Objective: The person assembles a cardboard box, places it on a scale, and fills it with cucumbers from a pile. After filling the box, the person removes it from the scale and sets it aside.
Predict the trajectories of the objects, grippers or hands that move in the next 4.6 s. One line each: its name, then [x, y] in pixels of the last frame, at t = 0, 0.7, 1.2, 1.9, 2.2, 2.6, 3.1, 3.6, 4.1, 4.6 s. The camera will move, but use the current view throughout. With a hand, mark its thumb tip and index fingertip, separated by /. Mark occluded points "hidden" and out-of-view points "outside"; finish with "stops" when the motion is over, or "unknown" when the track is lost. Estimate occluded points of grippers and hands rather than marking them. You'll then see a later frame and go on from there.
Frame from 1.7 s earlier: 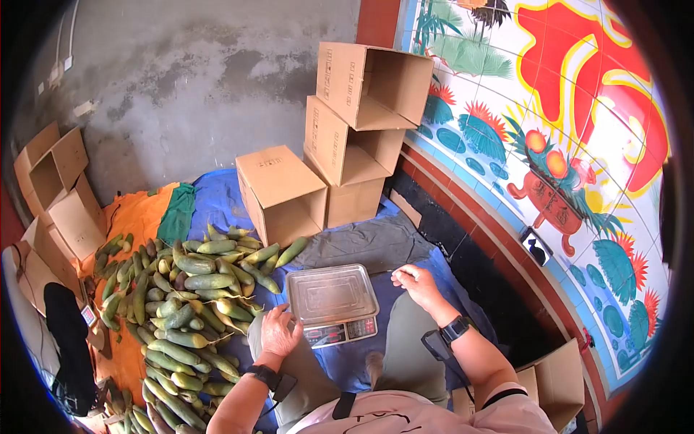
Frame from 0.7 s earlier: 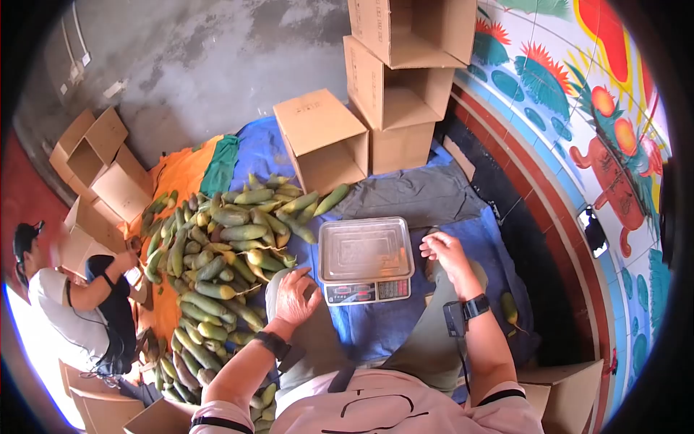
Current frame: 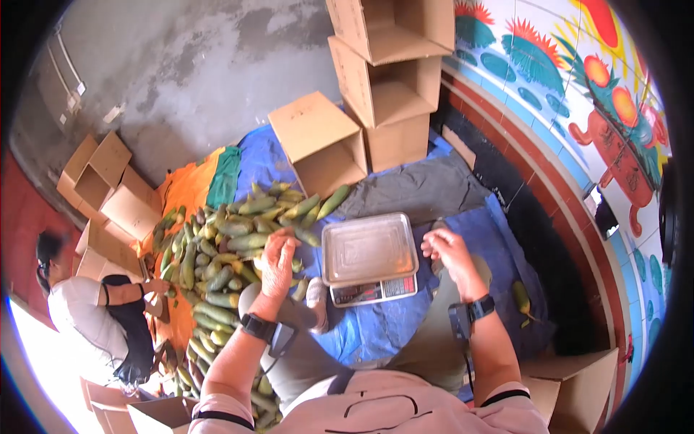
open cardboard box: [393, 22] [393, 22] [385, 14] [384, 18] [387, 30] [380, 23] [378, 83] [388, 148] [369, 191] [358, 190]
left hand: [292, 242]/[297, 245] [318, 212]/[335, 218] [320, 213]/[337, 221] [322, 211]/[338, 218] [325, 209]/[343, 221] [325, 205]/[338, 213] [283, 196]/[281, 189] [327, 221]/[319, 220] [326, 223]/[334, 221] [295, 207]/[312, 203]
right hand: [431, 237]/[425, 239] [419, 170]/[416, 176] [376, 63]/[382, 62] [372, 50]/[381, 52] [374, 80]/[381, 78] [394, 34]/[400, 31] [450, 41]/[455, 39] [417, 112]/[412, 108] [357, 165]/[357, 164] [301, 197]/[308, 194]

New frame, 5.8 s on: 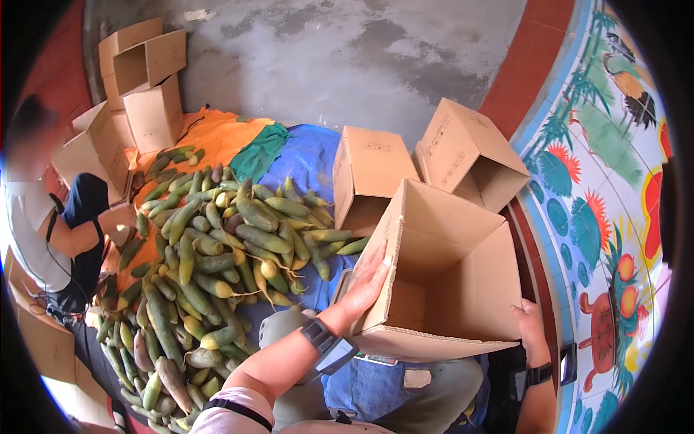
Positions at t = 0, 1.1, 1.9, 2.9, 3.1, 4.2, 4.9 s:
plump pale green cucumber: hidden [263, 363] [263, 363] [267, 365] [262, 371] [271, 391] [265, 381]
left hand: [388, 258]/[384, 242] [253, 280]/[270, 275] [254, 365]/[246, 359] [273, 357]/[266, 349] [258, 374]/[256, 368] [269, 389]/[263, 392] [246, 347]/[243, 355]
right hand: [512, 308]/[506, 300] [487, 348]/[482, 346] [484, 356]/[482, 352] [478, 356]/[480, 353] [477, 356]/[479, 355] [484, 362]/[482, 362] [484, 363]/[483, 363]

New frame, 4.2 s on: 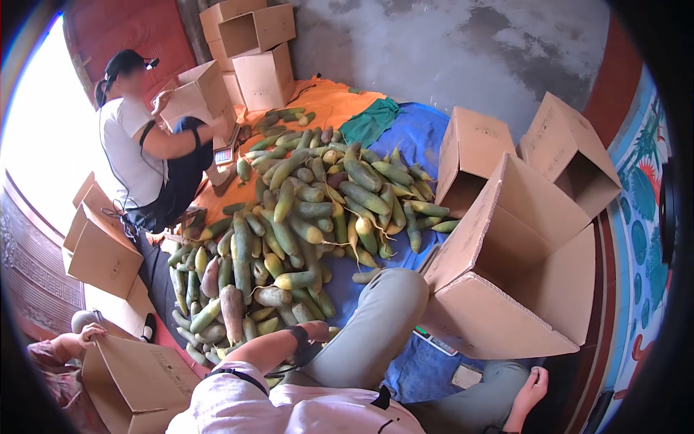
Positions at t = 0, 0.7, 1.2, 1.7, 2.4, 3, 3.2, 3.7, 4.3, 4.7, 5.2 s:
open cardboard box: [507, 266] [507, 266] [507, 266] [507, 266] [507, 266] [507, 266] [507, 266] [507, 266] [510, 260] [501, 258] [497, 254]
plump pale green cucumber: [330, 333] [333, 307] [329, 275] [325, 270] [374, 295] outside outside [597, 337] [552, 282] [515, 257] hidden
left hand: [325, 340]/[317, 343] [321, 288]/[315, 295] [308, 238]/[306, 251] [303, 228]/[300, 243] [307, 213]/[295, 234] [498, 403]/[463, 423] [517, 379]/[476, 400] [488, 301]/[494, 243] [476, 292]/[481, 263] [474, 299]/[486, 273] [479, 299]/[484, 277]
right hand: [537, 370]/[536, 372] [537, 373]/[536, 373] [536, 373]/[535, 372] [536, 373]/[536, 372] [557, 373]/[557, 369] [470, 423]/[486, 367] [502, 429]/[523, 374] [588, 385]/[606, 358] [563, 302]/[581, 272] [530, 268]/[538, 240] [495, 265]/[492, 249]

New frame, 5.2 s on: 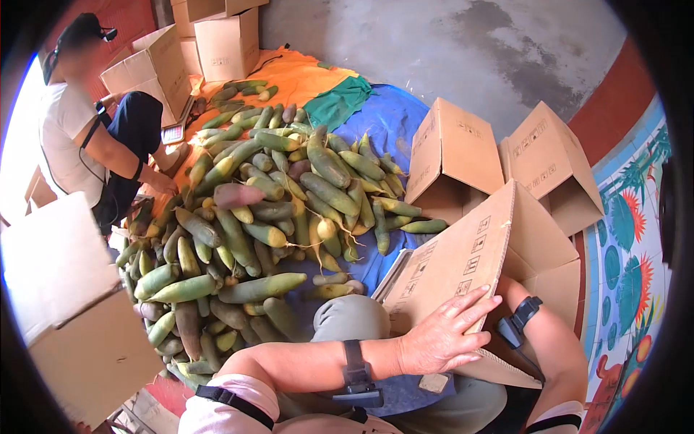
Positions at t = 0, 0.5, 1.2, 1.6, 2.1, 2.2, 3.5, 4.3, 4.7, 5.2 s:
open cardboard box: [483, 282] [482, 279] [485, 296] [497, 302] [503, 295] [505, 297] [570, 367] [538, 343] [534, 331] [537, 324]
long green cucumber: [264, 288] [264, 288] [264, 288] [264, 288] [260, 292] [259, 291] outside [574, 367] [515, 346] [491, 338]
left hand: [475, 359]/[483, 337] [473, 361]/[486, 340] [472, 358]/[493, 330] [357, 263]/[353, 240] [283, 287]/[283, 278] [283, 287]/[283, 278] outside/[500, 372] [453, 365]/[476, 306] [453, 352]/[478, 302] [462, 355]/[479, 300]
right hand: [480, 294]/[476, 275] [484, 292]/[481, 278] [524, 373]/[525, 355] [505, 393]/[531, 365] [498, 390]/[527, 365] [498, 389]/[527, 364] outside/[518, 425] [560, 384]/[582, 364] [515, 353]/[526, 327] [489, 350]/[488, 326]

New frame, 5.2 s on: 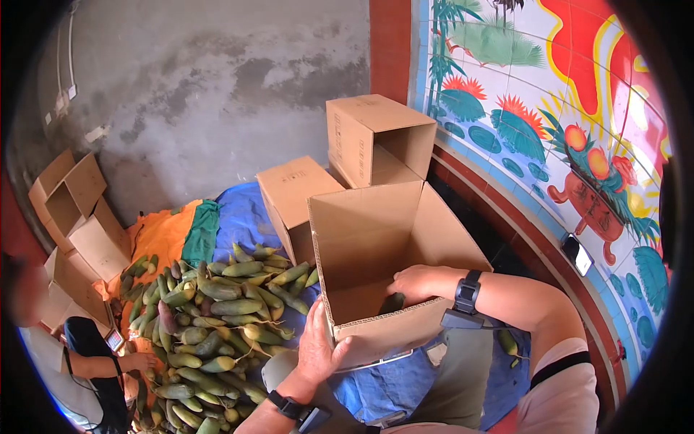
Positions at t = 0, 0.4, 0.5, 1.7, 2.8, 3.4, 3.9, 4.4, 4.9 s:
open cardboard box: [390, 271] [395, 271] [395, 270] [398, 283] [382, 274] [385, 269] [382, 269] stops
left hand: [354, 338]/[324, 300] [356, 338]/[323, 299] [355, 338]/[322, 300] [357, 349]/[324, 303] [344, 324]/[326, 310] [340, 326]/[321, 299] [336, 323]/[318, 300] [318, 337]/[299, 305] [236, 352]/[217, 328]
right hand: [403, 311]/[387, 298] [399, 296]/[385, 288] [397, 288]/[387, 282] [491, 276]/[485, 261] [468, 273]/[457, 262] [471, 269]/[459, 264] [468, 263]/[456, 256] [474, 295]/[471, 284] [473, 302]/[474, 293]

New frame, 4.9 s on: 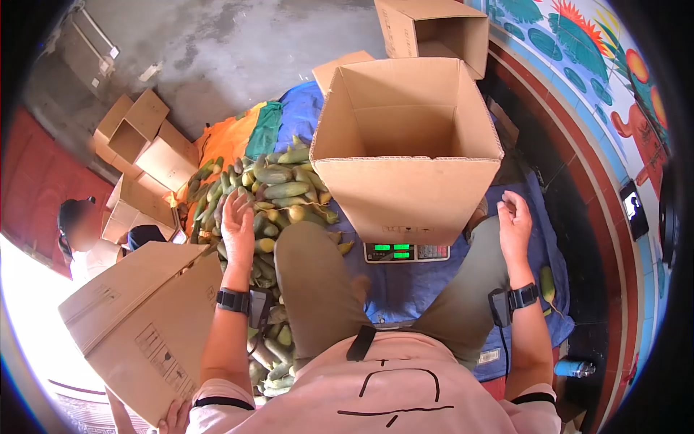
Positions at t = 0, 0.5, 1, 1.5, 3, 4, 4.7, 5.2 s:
green cucumber with yellow tip: hidden hidden [291, 288] [291, 288] [265, 255] [247, 228] [384, 221] [457, 137]
left hand: [249, 211]/[236, 190] [264, 259]/[249, 247] [289, 297]/[276, 288] [300, 303]/[289, 293] [271, 273]/[270, 268] [225, 212]/[228, 213] [288, 194]/[318, 183] [346, 193]/[327, 152]
right hand: [502, 204]/[506, 194] [510, 212]/[511, 202] [516, 212]/[515, 205] [513, 213]/[513, 206] [497, 213]/[497, 207] [497, 212]/[495, 205] [410, 263]/[411, 229] [473, 148]/[482, 120]

